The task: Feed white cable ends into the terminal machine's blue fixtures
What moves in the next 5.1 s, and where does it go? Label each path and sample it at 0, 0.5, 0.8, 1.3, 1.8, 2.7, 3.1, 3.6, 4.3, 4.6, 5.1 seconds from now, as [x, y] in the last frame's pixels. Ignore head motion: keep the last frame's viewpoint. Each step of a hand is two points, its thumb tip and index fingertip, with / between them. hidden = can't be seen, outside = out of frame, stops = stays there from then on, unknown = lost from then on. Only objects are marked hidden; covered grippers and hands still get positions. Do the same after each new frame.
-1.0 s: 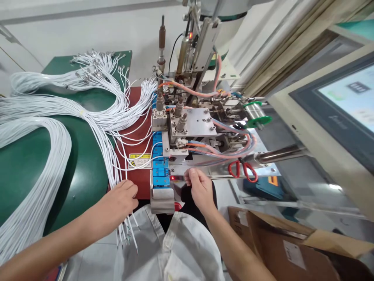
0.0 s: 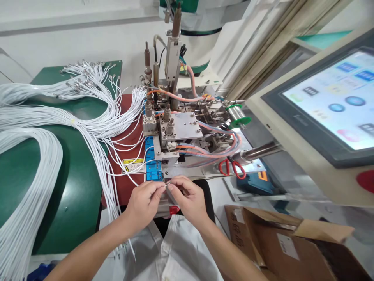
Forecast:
white cable: [162, 186] [160, 184] [159, 183] [159, 187] [158, 183] [154, 176] [154, 175] [154, 174] [149, 161] stops
white cable: hidden hidden hidden hidden hidden hidden hidden hidden [142, 222] [166, 186] [163, 185]
left hand: [163, 188]/[167, 188] [160, 185]/[163, 188] [159, 185]/[162, 186] [160, 190]/[165, 195] [160, 186]/[162, 188] [147, 176]/[152, 177] [146, 176]/[152, 177] [145, 181]/[152, 177] [142, 219]/[141, 229] [160, 189]/[167, 183] [165, 187]/[168, 186]
right hand: [169, 185]/[168, 188] [167, 182]/[167, 187] [166, 182]/[165, 187] [168, 187]/[167, 192] [168, 183]/[166, 188] [166, 175]/[166, 180] [165, 170]/[166, 179] [171, 167]/[170, 177] [184, 171]/[180, 183] [181, 183]/[176, 184] [173, 184]/[170, 185]

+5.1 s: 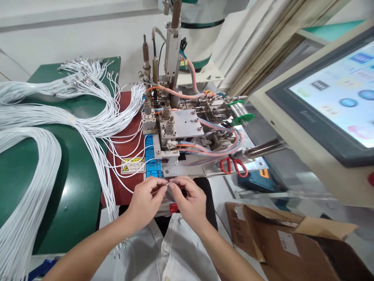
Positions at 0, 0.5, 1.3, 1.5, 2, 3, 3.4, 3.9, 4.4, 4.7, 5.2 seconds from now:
white cable: [163, 185] [161, 182] [159, 183] [159, 182] [158, 180] [157, 181] [157, 182] [156, 179] [156, 180] [155, 179] [154, 175]
left hand: [165, 186]/[168, 185] [164, 184]/[165, 186] [161, 186]/[162, 189] [161, 184]/[160, 186] [161, 182]/[159, 184] [158, 184]/[160, 185] [157, 184]/[160, 185] [159, 181]/[157, 183] [158, 182]/[160, 179] [150, 182]/[155, 176] [146, 178]/[152, 179]
right hand: [173, 183]/[170, 185] [169, 182]/[167, 185] [167, 182]/[166, 187] [166, 181]/[165, 184] [165, 180]/[164, 181] [165, 180]/[164, 183] [165, 181]/[164, 185] [164, 183]/[163, 190] [165, 180]/[164, 183] [167, 175]/[166, 179] [166, 175]/[166, 179]

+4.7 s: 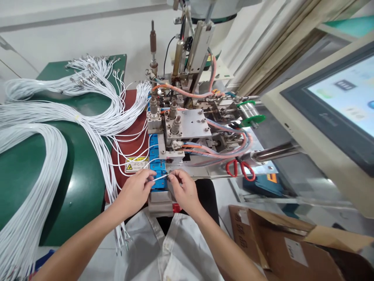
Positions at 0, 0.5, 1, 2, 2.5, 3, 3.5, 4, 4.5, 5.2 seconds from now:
white cable: [158, 179] [158, 175] [157, 176] [153, 160] stops
white cable: hidden hidden hidden hidden hidden [130, 214] [167, 191] [165, 184] [165, 183] [162, 182]
left hand: [153, 181]/[159, 176] [150, 177]/[155, 178] [152, 177]/[156, 178] [138, 217]/[136, 226] [156, 192]/[159, 194] [134, 210]/[136, 216] [165, 194]/[171, 186] [165, 186]/[170, 186] [166, 186]/[169, 188] [163, 184]/[166, 184]
right hand: [171, 175]/[169, 179] [170, 175]/[169, 179] [168, 169]/[170, 179] [193, 168]/[187, 179] [178, 190]/[171, 187] [185, 188]/[178, 188] [178, 191]/[175, 189] [175, 184]/[172, 188] [173, 183]/[171, 188] [170, 183]/[168, 186]

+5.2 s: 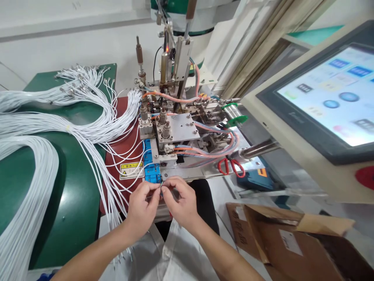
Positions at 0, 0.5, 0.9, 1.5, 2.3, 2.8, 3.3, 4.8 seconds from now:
white cable: [157, 187] [157, 187] [158, 186] [153, 181] [154, 180] [147, 165] stops
white cable: hidden hidden hidden hidden hidden [135, 225] [160, 191] [155, 182]
left hand: [158, 189]/[161, 189] [158, 189]/[160, 192] [159, 189]/[161, 190] [147, 182]/[152, 183] [145, 184]/[151, 184] [138, 222]/[138, 226] [155, 193]/[160, 190] [157, 184]/[158, 186]
right hand: [165, 187]/[163, 191] [165, 184]/[165, 193] [166, 185]/[164, 187] [166, 179]/[165, 183] [163, 173]/[167, 185] [179, 169]/[177, 181] [175, 186]/[169, 186] [161, 182]/[159, 182]

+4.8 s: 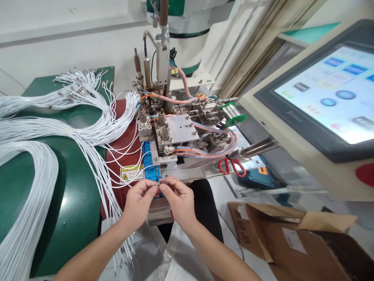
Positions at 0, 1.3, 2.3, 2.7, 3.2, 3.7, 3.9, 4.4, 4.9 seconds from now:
white cable: [155, 185] [157, 187] [154, 182] [154, 182] [154, 183] [154, 182] [154, 182] [147, 168] [147, 168]
white cable: hidden hidden hidden hidden hidden hidden hidden [127, 227] [146, 202]
left hand: [158, 186]/[159, 188] [158, 190]/[160, 187] [148, 182]/[153, 183] [147, 183]/[153, 185] [147, 183]/[153, 185] [146, 186]/[152, 186] [146, 189]/[153, 184] [132, 220]/[130, 229] [141, 201]/[143, 207]
right hand: [162, 184]/[160, 185] [165, 186]/[162, 193] [167, 181]/[165, 185] [168, 175]/[166, 182] [165, 176]/[167, 186] [164, 175]/[167, 186] [173, 172]/[172, 180] [186, 177]/[185, 188] [175, 198]/[169, 194]

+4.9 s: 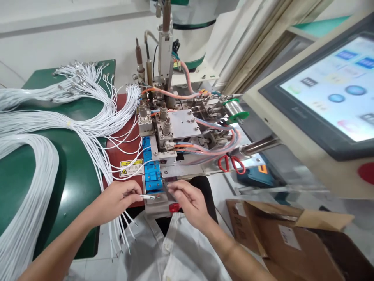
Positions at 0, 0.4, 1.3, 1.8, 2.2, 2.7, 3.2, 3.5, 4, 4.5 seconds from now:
white cable: [144, 196] [143, 185] [155, 184] [154, 183] [152, 181] [152, 183] [153, 182] [155, 182] [155, 181] [155, 177]
left hand: [140, 194]/[141, 200] [139, 187]/[140, 189] [152, 186]/[156, 180] [153, 183]/[158, 183] [152, 183]/[157, 181] [153, 185]/[157, 184] [153, 185]/[157, 183] [154, 185]/[158, 181] [155, 185]/[159, 181] [147, 179]/[154, 178]
right hand: [174, 193]/[167, 189] [153, 228]/[147, 225] [162, 183]/[159, 181] [161, 181]/[159, 185] [158, 181]/[157, 182] [160, 181]/[159, 185] [160, 181]/[161, 191] [162, 180]/[160, 182] [163, 180]/[161, 185] [167, 176]/[164, 179]

